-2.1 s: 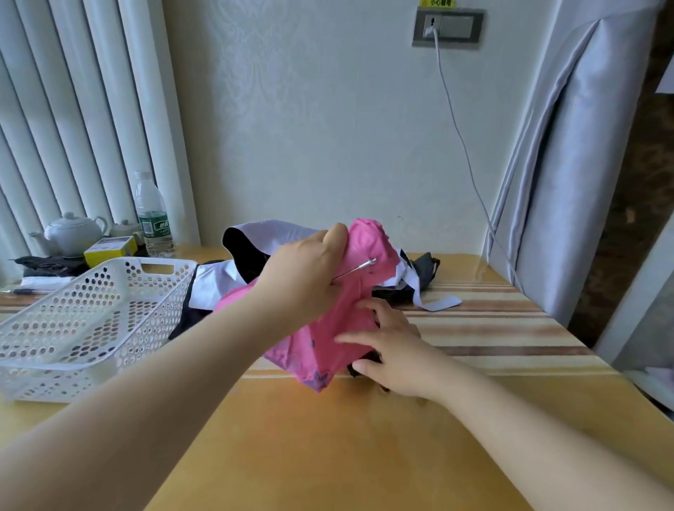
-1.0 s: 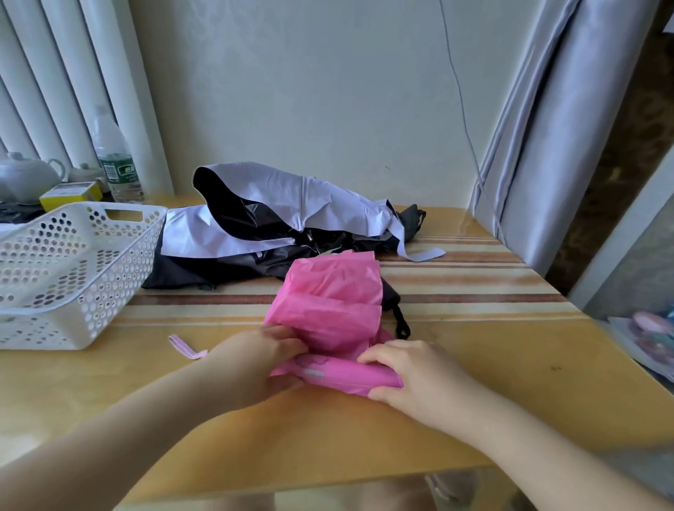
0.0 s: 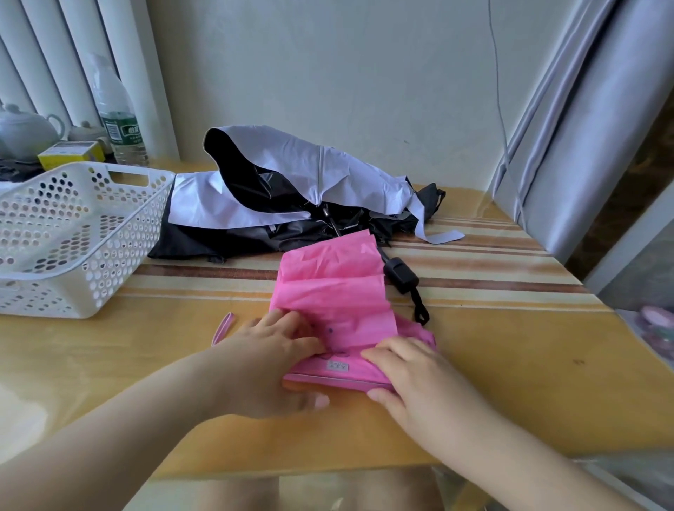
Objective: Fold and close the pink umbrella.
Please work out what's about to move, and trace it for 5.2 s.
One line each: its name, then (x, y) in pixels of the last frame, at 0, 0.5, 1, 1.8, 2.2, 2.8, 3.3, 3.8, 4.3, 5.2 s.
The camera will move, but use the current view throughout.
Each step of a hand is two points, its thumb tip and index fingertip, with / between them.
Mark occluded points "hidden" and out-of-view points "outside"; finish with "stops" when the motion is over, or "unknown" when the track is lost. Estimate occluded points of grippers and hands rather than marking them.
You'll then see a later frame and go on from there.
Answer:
pink folding umbrella: (335, 339) (333, 347) (339, 347) (332, 342) (342, 261) (325, 255) (326, 267) (326, 266) (326, 274) (330, 285)
left hand: (334, 404)/(339, 339) (311, 404)/(313, 387) (326, 395)/(319, 384) (323, 378)/(328, 348) (284, 257)/(314, 228) (258, 243)/(300, 210) (314, 255)/(295, 238) (310, 249)/(310, 212) (273, 262)/(287, 228) (249, 284)/(268, 256)
right hand: (358, 394)/(350, 347) (357, 391)/(346, 356) (339, 322)/(313, 296) (362, 384)/(357, 359) (380, 240)/(371, 209) (345, 242)/(354, 218) (339, 255)/(366, 220) (346, 268)/(372, 236) (370, 285)/(382, 266) (346, 310)/(360, 287)

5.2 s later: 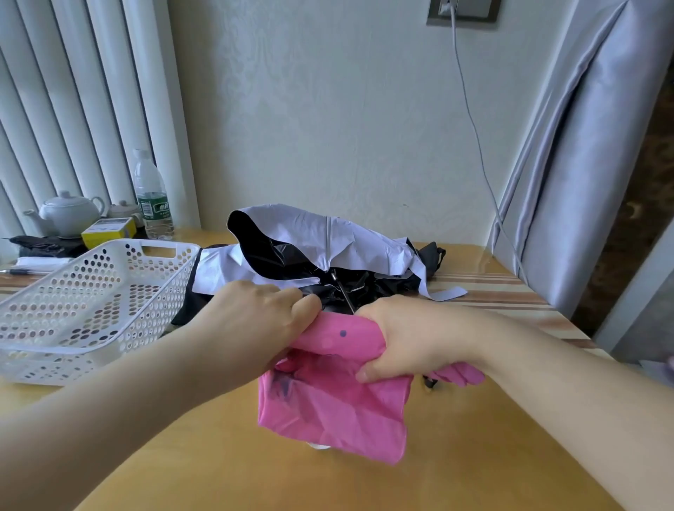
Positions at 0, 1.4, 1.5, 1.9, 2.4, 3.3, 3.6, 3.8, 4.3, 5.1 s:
pink folding umbrella: (339, 353) (351, 346) (348, 345) (351, 350) (349, 344) (350, 367) (356, 379) (356, 384) (362, 393) (339, 373)
left hand: (265, 353)/(283, 327) (301, 347)/(316, 325) (312, 354)/(335, 321) (333, 354)/(342, 327) (311, 353)/(318, 332) (287, 353)/(309, 331) (289, 402)/(312, 355) (285, 411)/(313, 358) (295, 393)/(339, 356) (338, 389)/(336, 344)
right hand: (354, 377)/(366, 356) (351, 377)/(356, 353) (348, 376)/(353, 352) (352, 387)/(361, 363) (346, 380)/(340, 336) (372, 405)/(370, 361) (355, 437)/(337, 349) (352, 376)/(334, 348) (340, 342)/(347, 366) (358, 386)/(350, 353)

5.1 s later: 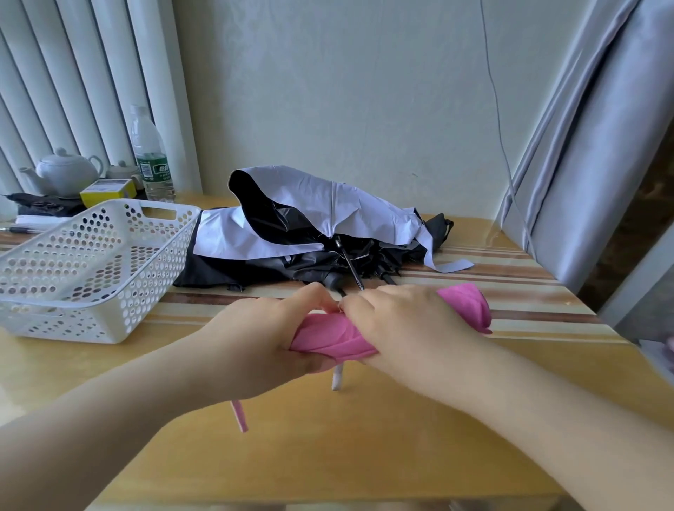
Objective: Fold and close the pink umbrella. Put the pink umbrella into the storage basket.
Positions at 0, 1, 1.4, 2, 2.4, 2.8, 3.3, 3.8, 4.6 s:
pink folding umbrella: (342, 335) (356, 354) (360, 347) (360, 364) (320, 296) (317, 290) (325, 285) (314, 268) (85, 224)
left hand: (340, 350)/(340, 305) (341, 376)/(353, 320) (337, 358)/(343, 323) (356, 380)/(380, 336) (324, 320)/(329, 302) (320, 306)/(329, 288) (326, 299)/(333, 273) (314, 330)/(319, 248) (77, 236)/(74, 238)
right hand: (361, 349)/(354, 316) (331, 374)/(363, 361) (346, 379)/(360, 358) (349, 393)/(347, 347) (385, 295)/(398, 316) (343, 290)/(329, 306) (346, 291)/(349, 318) (327, 288)/(340, 280) (227, 241)/(226, 247)

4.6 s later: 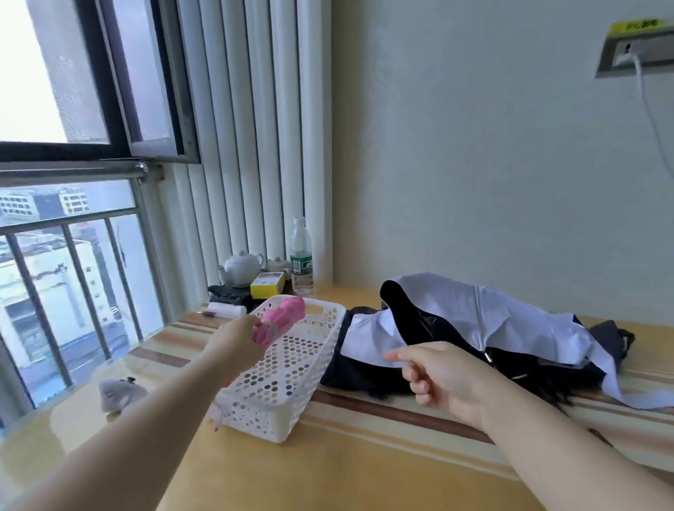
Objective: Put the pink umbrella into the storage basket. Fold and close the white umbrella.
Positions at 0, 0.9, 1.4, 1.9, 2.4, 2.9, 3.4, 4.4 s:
pink folding umbrella: (269, 327) (271, 360) stops
white umbrella with black lining: (474, 329) (469, 330) (469, 324) (521, 324) (514, 350) (554, 269) (529, 331) (519, 351)
left hand: (263, 337)/(259, 337) (436, 350)/(426, 323) (466, 361)/(454, 322) (582, 436)/(536, 364) (497, 440)/(511, 467) (535, 417)/(563, 412) (544, 366)/(485, 292) (522, 368)/(535, 392)
right hand: (391, 361)/(385, 362) (472, 351)/(484, 350) (497, 329)/(497, 343) (548, 357)/(546, 356) (573, 329)/(594, 365) (538, 261)/(625, 246) (530, 342)/(595, 288) (502, 350)/(535, 331)

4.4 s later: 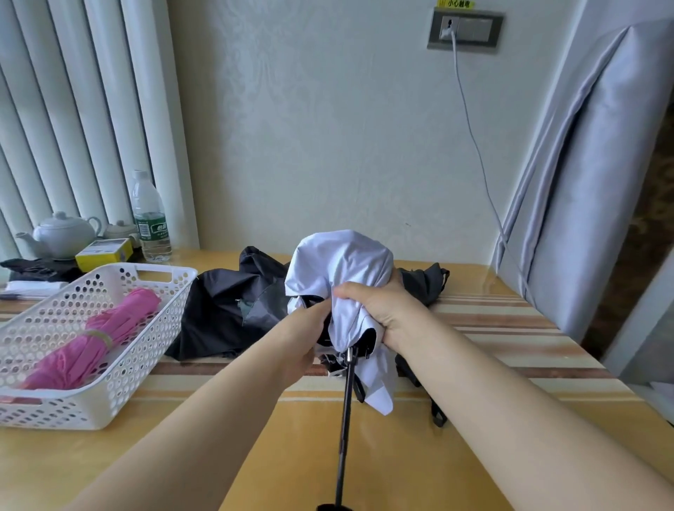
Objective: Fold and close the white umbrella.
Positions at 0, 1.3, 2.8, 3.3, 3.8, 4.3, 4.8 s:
white umbrella with black lining: (342, 290) (349, 281) (370, 288) (376, 286) (368, 286) (373, 292) (377, 293)
left hand: (346, 305)/(355, 323) (367, 325)/(344, 317) (386, 347)/(379, 346) (338, 318)/(327, 292) (377, 353)/(381, 334) (392, 367)/(381, 336) (366, 339)/(355, 330)
right hand: (334, 291)/(365, 272) (348, 281)/(350, 285) (372, 312)/(415, 284) (391, 308)/(399, 291) (376, 308)/(361, 305) (374, 311)/(377, 312) (380, 326)/(376, 319)

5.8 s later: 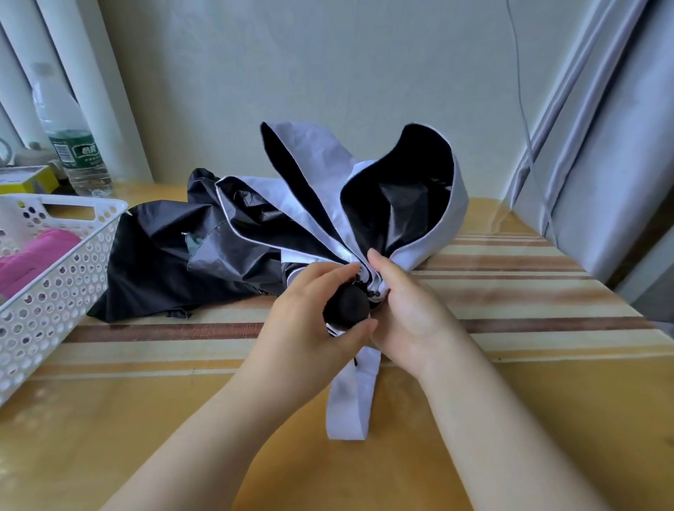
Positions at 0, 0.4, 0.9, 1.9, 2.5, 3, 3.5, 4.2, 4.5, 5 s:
white umbrella with black lining: (353, 219) (350, 217) (345, 226) (375, 209) (373, 200) (358, 208) (357, 212) (349, 221) (348, 228) (355, 216)
left hand: (373, 320)/(365, 260) (362, 313)/(365, 264) (364, 330)/(363, 279) (369, 289)/(299, 229) (337, 270)/(332, 265) (324, 283)/(327, 246) (370, 310)/(350, 258) (362, 313)/(359, 272) (377, 328)/(365, 282) (364, 310)/(345, 259)
right hand: (363, 250)/(333, 269) (373, 243)/(337, 237) (352, 275)/(344, 262) (378, 255)/(391, 246) (377, 250)/(391, 239) (370, 257)/(375, 243) (359, 261)/(362, 245) (359, 263)/(359, 244) (350, 269)/(359, 252) (370, 255)/(351, 233)

